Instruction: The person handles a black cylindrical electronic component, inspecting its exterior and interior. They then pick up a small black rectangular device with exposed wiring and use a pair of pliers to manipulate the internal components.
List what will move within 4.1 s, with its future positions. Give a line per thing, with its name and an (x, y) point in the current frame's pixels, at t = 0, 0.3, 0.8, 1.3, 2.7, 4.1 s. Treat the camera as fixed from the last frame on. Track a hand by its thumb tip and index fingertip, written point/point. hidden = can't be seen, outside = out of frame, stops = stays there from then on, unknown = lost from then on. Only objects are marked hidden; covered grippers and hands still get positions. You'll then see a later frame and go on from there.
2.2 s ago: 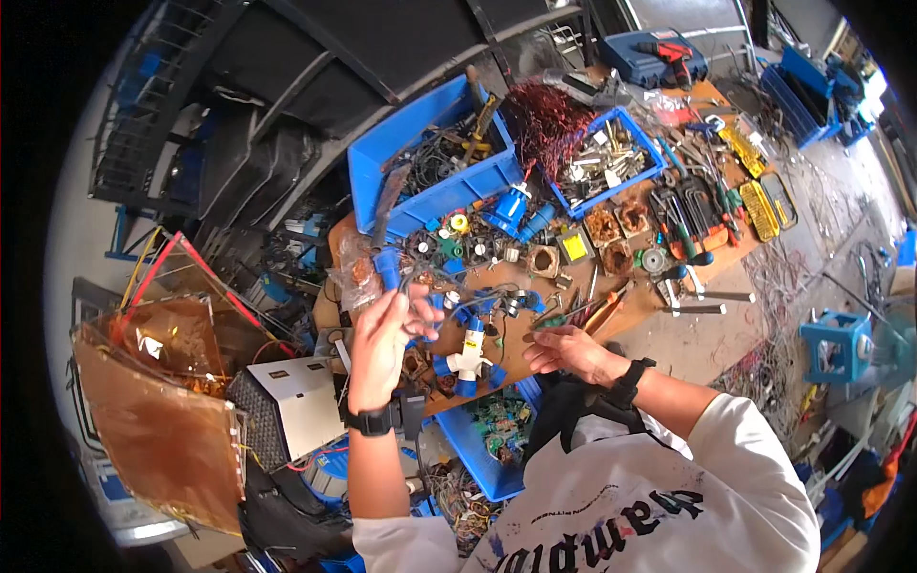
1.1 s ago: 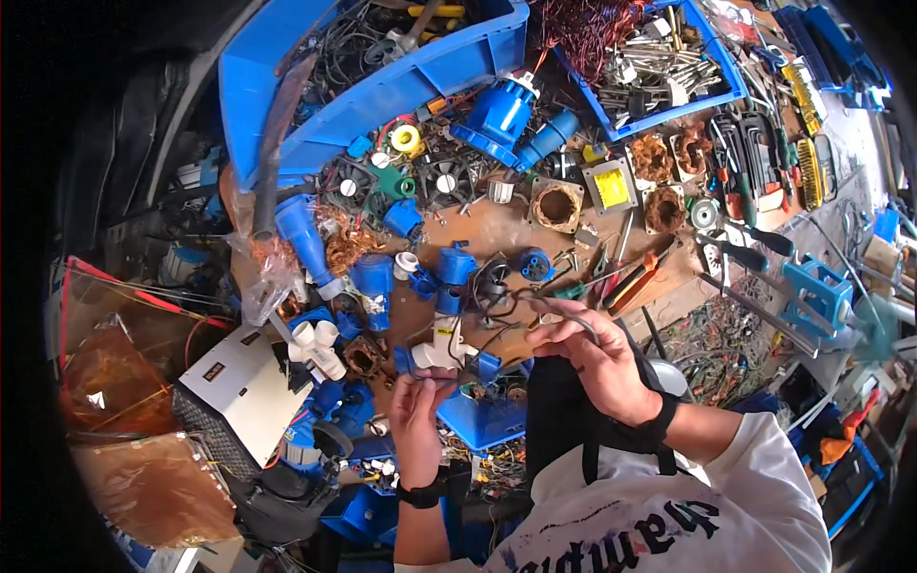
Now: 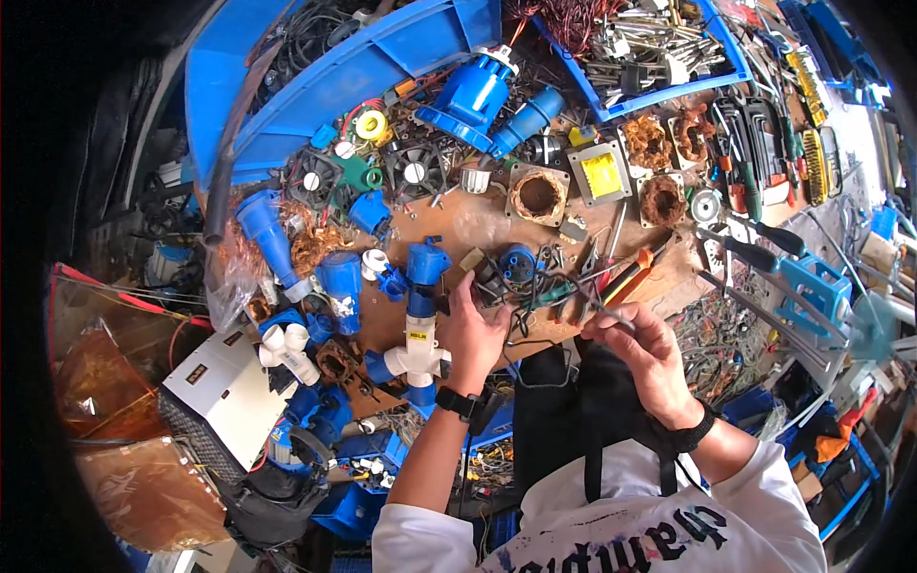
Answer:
black cylindrical electronic component with cable: (487, 281) (493, 277) (473, 291) (444, 324) (484, 401) (473, 357)
left hand: (505, 308)/(470, 273) (504, 296)/(475, 267) (477, 299)/(465, 292) (448, 332)/(437, 308) (503, 426)/(476, 394) (492, 360)/(454, 326)
right hand: (612, 333)/(603, 328) (612, 327)/(605, 321) (614, 330)/(610, 321) (569, 359)/(573, 307) (536, 397)/(532, 370) (560, 329)/(557, 324)

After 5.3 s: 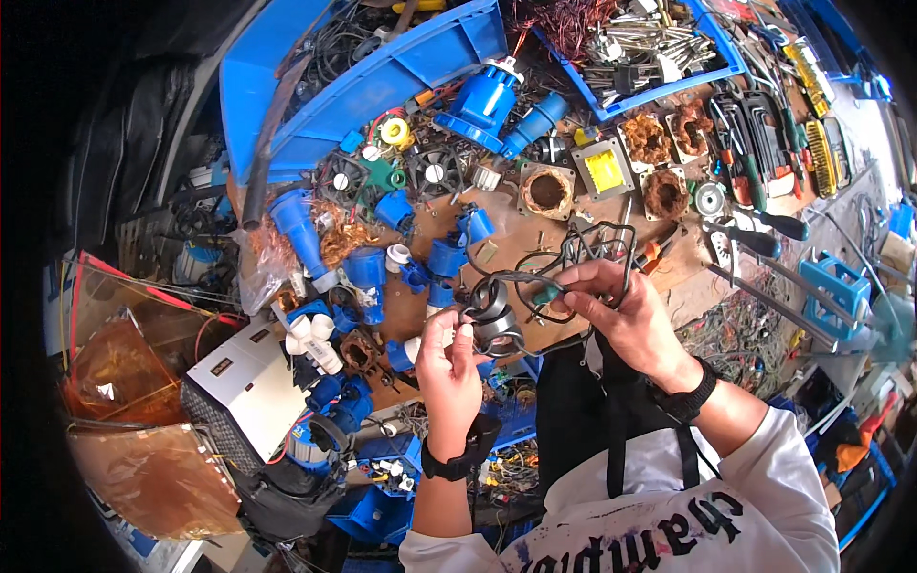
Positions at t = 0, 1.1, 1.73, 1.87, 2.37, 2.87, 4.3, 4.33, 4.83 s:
black cylindrical electronic component with cable: (491, 317) (514, 326) (478, 313) (470, 308) (475, 313) (499, 333) (505, 355) (505, 354) (508, 344)
left hand: (465, 324)/(465, 314) (487, 336)/(481, 328) (451, 331)/(450, 324) (454, 334)/(447, 328) (478, 342)/(460, 340) (502, 358)/(486, 334) (495, 380)/(492, 337) (497, 378)/(493, 342) (511, 369)/(490, 357)
right hand: (572, 298)/(563, 283) (572, 282)/(564, 270) (577, 293)/(579, 240) (584, 288)/(589, 230) (601, 282)/(625, 220) (530, 357)/(542, 339) (559, 326)/(539, 297) (561, 322)/(541, 292) (589, 287)/(571, 270)

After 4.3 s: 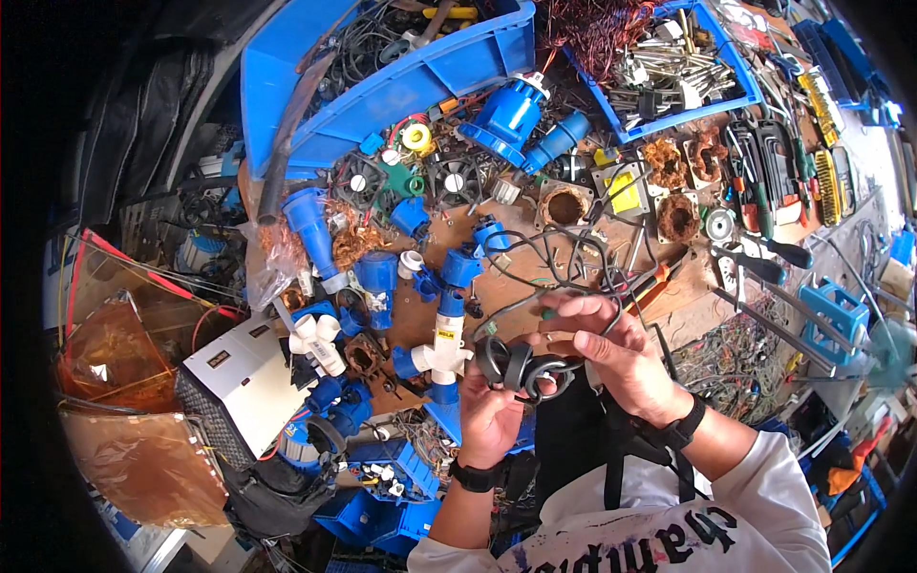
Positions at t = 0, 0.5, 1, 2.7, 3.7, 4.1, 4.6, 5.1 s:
black cylindrical electronic component with cable: (520, 368) (523, 358) (518, 353) (530, 367) (528, 359) (523, 361) (535, 365) (546, 360)
left hand: (509, 391)/(507, 355) (523, 383)/(503, 370) (508, 374)/(497, 319) (559, 396)/(510, 336) (544, 387)/(511, 340) (533, 390)/(500, 332) (552, 391)/(509, 341) (553, 393)/(525, 341)
right hand: (579, 340)/(560, 309) (609, 307)/(591, 290) (600, 324)/(579, 322) (590, 350)/(583, 343) (607, 354)/(604, 350) (608, 336)/(604, 330) (581, 346)/(585, 330) (582, 342)/(590, 329)

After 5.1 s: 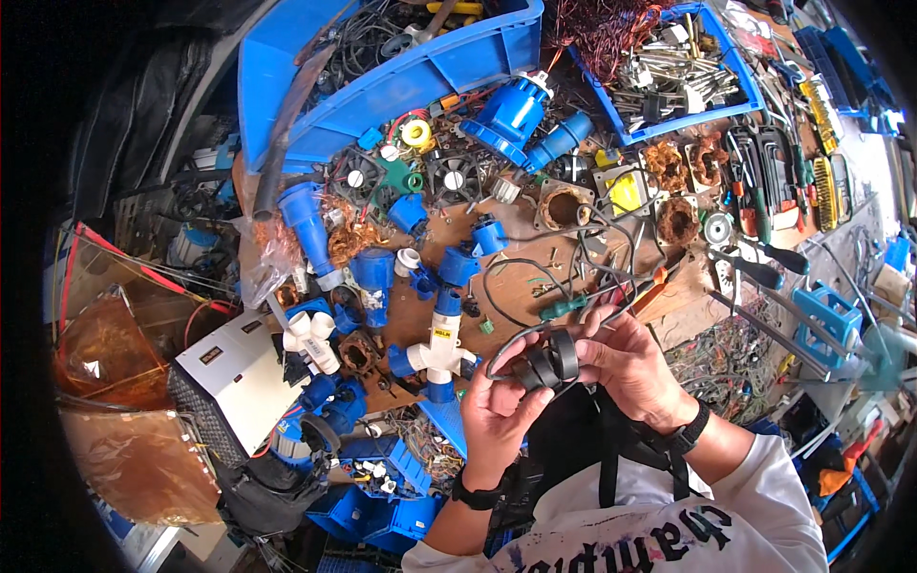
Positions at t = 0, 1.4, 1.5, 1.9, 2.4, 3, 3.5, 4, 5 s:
black cylindrical electronic component with cable: (547, 361) (499, 484) (478, 543) outside outside hidden hidden hidden outside
left hand: (554, 394)/(527, 342) (541, 524)/(461, 439) outside/(425, 514) unknown
right hand: (584, 344)/(592, 331) (573, 463)/(574, 446) (564, 519)/(571, 505) outside unknown

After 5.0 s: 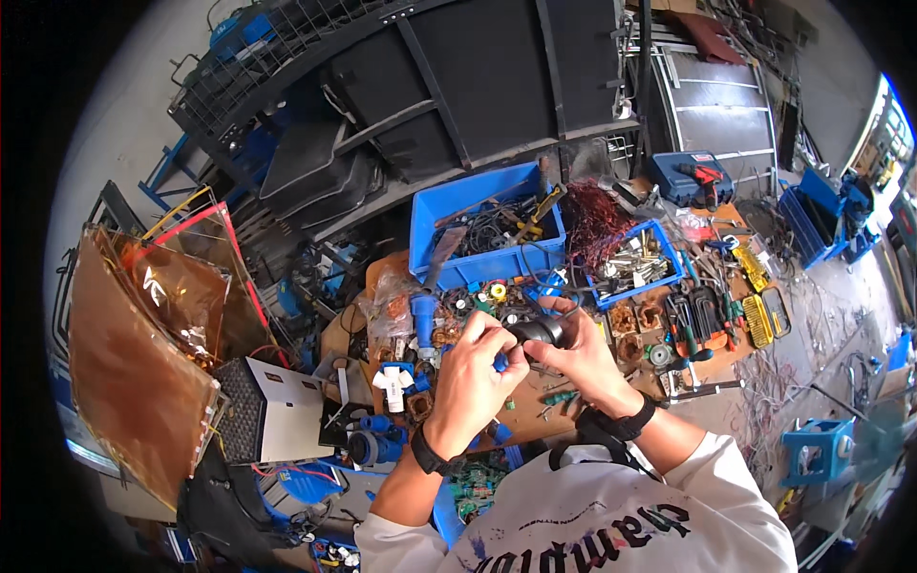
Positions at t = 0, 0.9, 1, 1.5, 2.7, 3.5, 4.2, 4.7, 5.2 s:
black cylindrical electronic component with cable: (536, 334) (548, 334) (552, 334) (566, 325) (575, 330) (583, 352) (584, 356) (591, 348) (588, 341)
left hand: (520, 354)/(512, 350) (530, 338)/(528, 328) (530, 338)/(529, 330) (546, 337)/(549, 323) (574, 317)/(577, 302) (486, 248)/(502, 257) (454, 281)/(467, 286) (520, 306)/(515, 300) (533, 332)/(514, 311)
right hand: (530, 348)/(542, 304) (550, 327)/(544, 311) (555, 326)/(547, 312) (566, 315)/(554, 298) (546, 354)/(539, 329) (573, 378)/(564, 349) (583, 380)/(573, 350) (583, 368)/(578, 339) (576, 353)/(571, 329)

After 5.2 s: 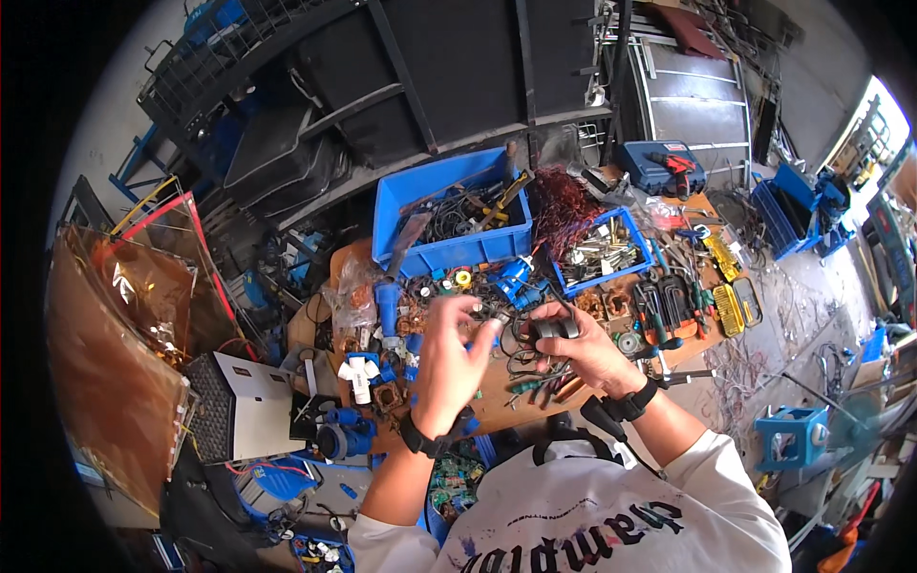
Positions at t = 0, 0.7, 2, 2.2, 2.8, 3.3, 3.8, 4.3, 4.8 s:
black cylindrical electronic component with cable: (553, 331) (544, 326) (543, 303) (571, 281) (536, 314) (549, 309) (576, 284) (565, 287) (537, 318)
left hand: (496, 322)/(476, 301) (506, 348)/(503, 356) (495, 349)/(493, 358) (464, 358)/(466, 370) (515, 339)/(506, 319) (522, 335)/(518, 320) (492, 355)/(490, 349) (452, 382)/(446, 375) (516, 359)/(508, 341)
right hand: (541, 343)/(535, 318) (530, 342)/(534, 290) (524, 321)/(532, 277) (555, 292)/(561, 264) (523, 331)/(528, 290) (532, 323)/(539, 283) (556, 297)/(563, 268) (550, 306)/(555, 265) (529, 343)/(530, 282)

